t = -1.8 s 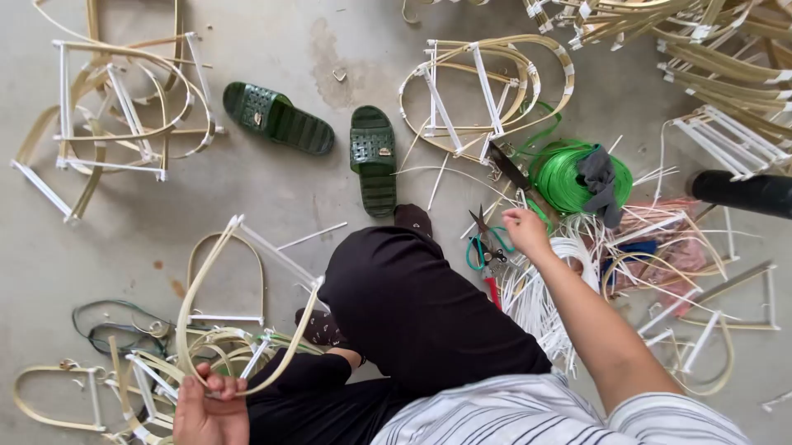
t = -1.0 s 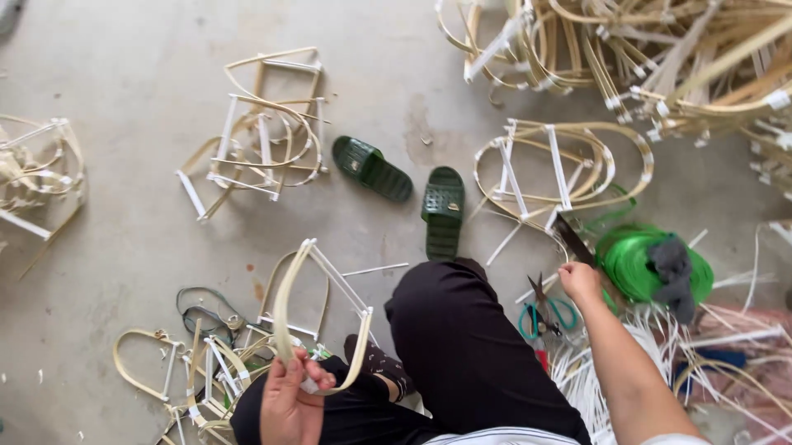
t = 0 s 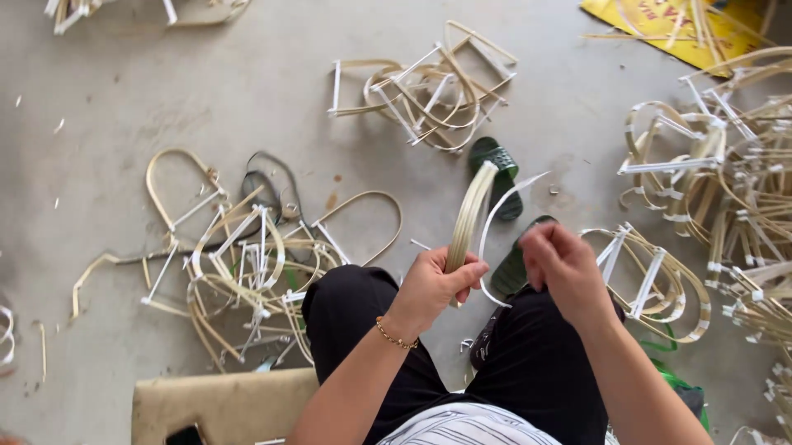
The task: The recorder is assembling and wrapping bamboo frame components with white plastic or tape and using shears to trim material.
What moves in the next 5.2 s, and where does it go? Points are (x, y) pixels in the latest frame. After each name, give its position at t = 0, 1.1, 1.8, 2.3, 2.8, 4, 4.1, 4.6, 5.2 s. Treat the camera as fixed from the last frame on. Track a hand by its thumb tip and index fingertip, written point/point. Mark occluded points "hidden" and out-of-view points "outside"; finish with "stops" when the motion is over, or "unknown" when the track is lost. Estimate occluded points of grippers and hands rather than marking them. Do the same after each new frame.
U-shaped bamboo frame with white crossbars: (470, 220) (496, 229) (416, 230) (459, 287) (446, 287) (464, 300) (461, 300) (454, 293) (459, 302)
white plastic strip: (486, 235) (481, 306) (492, 256) (545, 287) (519, 346) (412, 260) (418, 259) (443, 369) (457, 326)
left hand: (482, 266)/(481, 269) (486, 273)/(485, 287) (395, 279)/(395, 286) (436, 297)/(436, 282) (438, 298)/(436, 278) (443, 314)/(445, 289) (439, 308)/(442, 288) (437, 300)/(437, 290) (443, 322)/(442, 288)
right hand: (533, 238)/(526, 246) (502, 275)/(492, 259) (648, 267)/(631, 277) (513, 306)/(522, 288) (448, 303)/(446, 297) (438, 287)/(429, 292) (442, 292)/(445, 300) (442, 339)/(441, 324) (440, 262)/(437, 273)

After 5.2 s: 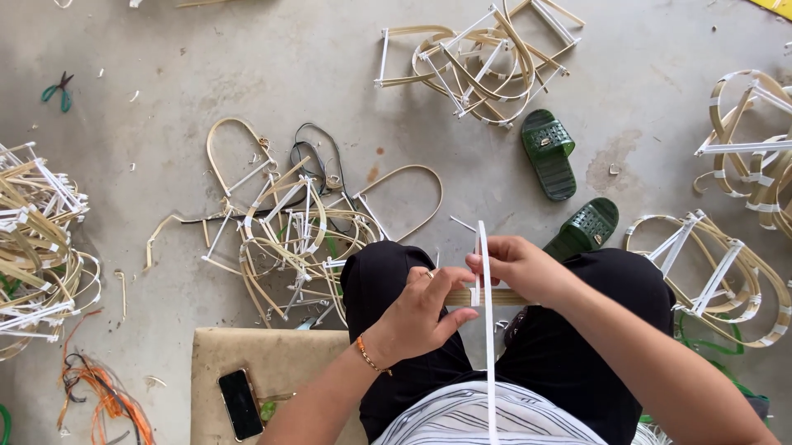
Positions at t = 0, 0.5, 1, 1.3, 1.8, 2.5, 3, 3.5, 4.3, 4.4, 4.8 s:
U-shaped bamboo frame with white crossbars: (489, 297) (493, 292) (483, 289) (491, 296) (485, 287) (481, 294) (491, 282) (468, 238) (534, 269) (544, 269) (555, 273)
white plastic strip: (489, 321) (487, 273) (500, 344) (476, 222) (470, 300) (485, 218) (468, 237) (438, 270) (514, 270) stops
left hand: (471, 316)/(471, 282) (466, 300)/(469, 281) (464, 297)/(463, 280) (469, 315)/(469, 289) (463, 293)/(464, 278) (463, 313)/(463, 290) (438, 272)/(468, 259) (444, 273)/(455, 272) (455, 284)/(478, 291) (459, 285)/(483, 291) (463, 284)/(487, 289)
right hand: (474, 254)/(471, 265) (477, 259)/(489, 273) (468, 329)/(477, 318) (465, 257)/(473, 275) (473, 318)/(468, 310) (471, 254)/(475, 266) (468, 243)/(464, 254) (483, 280)/(480, 290) (490, 277)/(495, 269) (494, 276)/(499, 266) (492, 285)/(492, 275)

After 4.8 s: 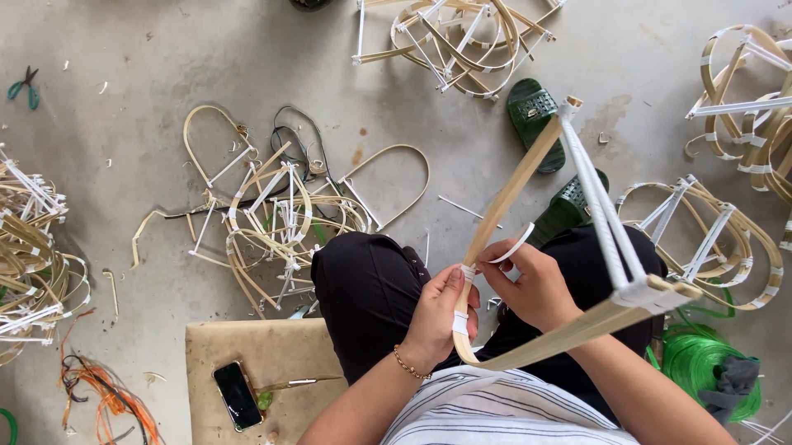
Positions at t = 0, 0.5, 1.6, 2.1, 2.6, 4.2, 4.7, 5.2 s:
U-shaped bamboo frame with white crossbars: (551, 253) (508, 222) (384, 174) (442, 127) (568, 151) (541, 112) (521, 152) (500, 193)
white plastic strip: (507, 251) (482, 252) (469, 297) (508, 295) (630, 295) hidden hidden hidden
teal-handled scissors: hidden hidden hidden (609, 344) (603, 340) (608, 329) stops
left hand: (455, 268)/(480, 272) (458, 262)/(483, 267) (431, 229)/(446, 228) (467, 200)/(483, 200) (583, 186)/(590, 181) (478, 133)/(501, 171) unknown
right hand: (485, 268)/(485, 258) (481, 275)/(481, 256) (519, 335)/(515, 349) (685, 319)/(688, 313) (586, 347)/(608, 346) (571, 335)/(588, 319) (649, 403)/(653, 404) (604, 327)/(605, 304)

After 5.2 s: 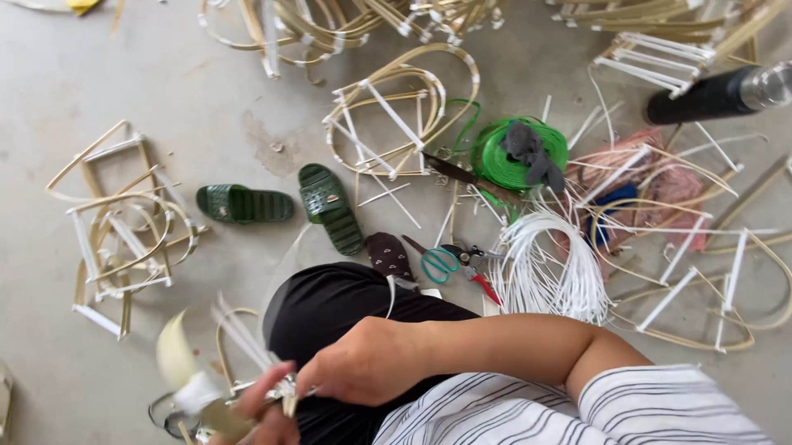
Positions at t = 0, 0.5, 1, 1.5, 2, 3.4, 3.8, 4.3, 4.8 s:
U-shaped bamboo frame with white crossbars: (217, 365) (233, 399) (242, 394) (268, 394) (257, 410) (259, 421) (208, 428) outside (252, 424)
teal-handled scissors: (432, 260) (432, 260) (432, 233) (431, 242) (282, 374) (391, 171) (406, 189) (423, 211) hidden
white plastic strip: (291, 278) (273, 296) (247, 304) (274, 292) (243, 361) (242, 387) (277, 395) (246, 355) (236, 261)
left hand: (277, 403)/(279, 377) (262, 438)/(276, 429) (203, 440)/(222, 436) (259, 404)/(277, 390) (262, 393)/(273, 381) (268, 407)/(281, 398) (256, 444)/(268, 434) outside outside/(249, 437)
right hand: (330, 398)/(307, 393) (293, 173)/(281, 173) (448, 248)/(451, 228) (436, 246)/(436, 229) (301, 335)/(287, 302) (404, 158)/(382, 122) (299, 361)/(298, 353) (402, 104)/(411, 117) (242, 298)/(230, 294)

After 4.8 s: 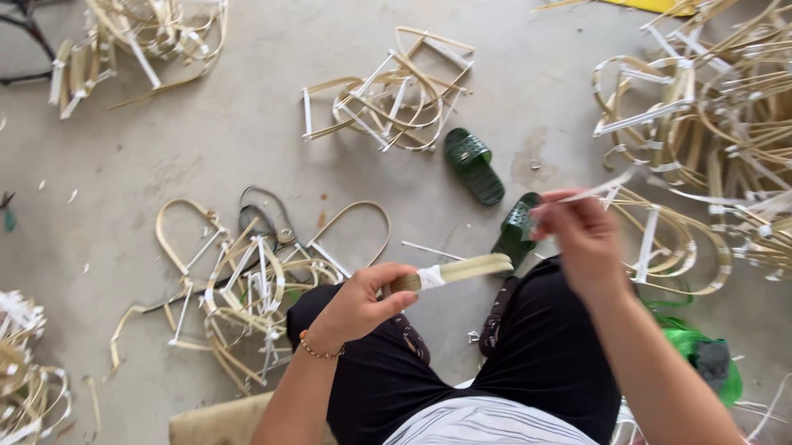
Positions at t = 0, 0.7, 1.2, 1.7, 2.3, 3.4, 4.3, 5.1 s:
U-shaped bamboo frame with white crossbars: (439, 274) (433, 324) (431, 315) (420, 314) (430, 319) (428, 313) (434, 327) (437, 324)
white plastic strip: (600, 190) (464, 242) (493, 271) (516, 363) (479, 233) (411, 320) (461, 294) (423, 364)
left hand: (413, 298)/(418, 279) (408, 318)/(409, 334) (407, 306)/(410, 316) (416, 324)/(418, 307) (417, 327)/(420, 309) (412, 323)/(414, 328) (416, 346)/(409, 318) (413, 337)/(414, 326)
right hand: (555, 209)/(548, 200) (437, 285)/(428, 286) (461, 311)/(460, 294) (432, 327)/(427, 322) (419, 292)/(429, 293) (424, 340)/(412, 333) (404, 303)/(422, 315) (423, 363)/(417, 353)

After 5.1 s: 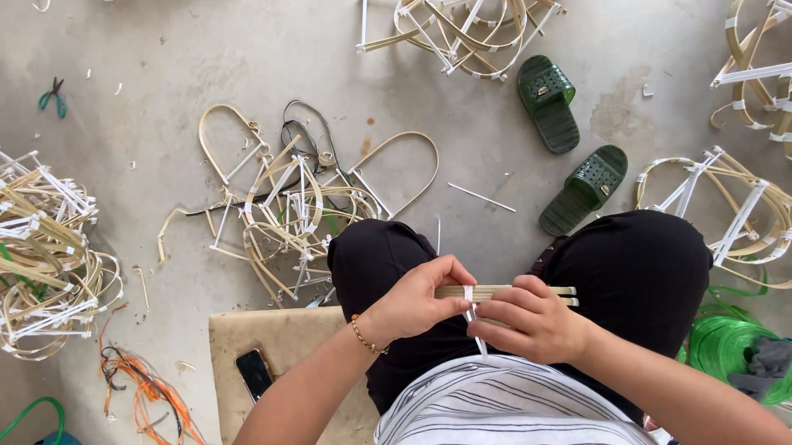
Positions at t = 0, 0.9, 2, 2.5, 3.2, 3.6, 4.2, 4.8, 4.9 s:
U-shaped bamboo frame with white crossbars: (497, 294) (484, 283) (517, 299) (474, 244) (429, 188) (527, 206) (522, 209) (531, 203) (531, 205)
white plastic strip: (476, 334) (514, 191) (526, 254) (520, 234) (513, 207) (652, 199) (653, 189) (641, 211) (637, 190)
left hand: (468, 302)/(470, 289) (464, 291)/(468, 275) (456, 292)/(486, 273) unknown
right hand: (475, 332)/(472, 323) (504, 295)/(501, 284) (477, 250)/(486, 261) unknown

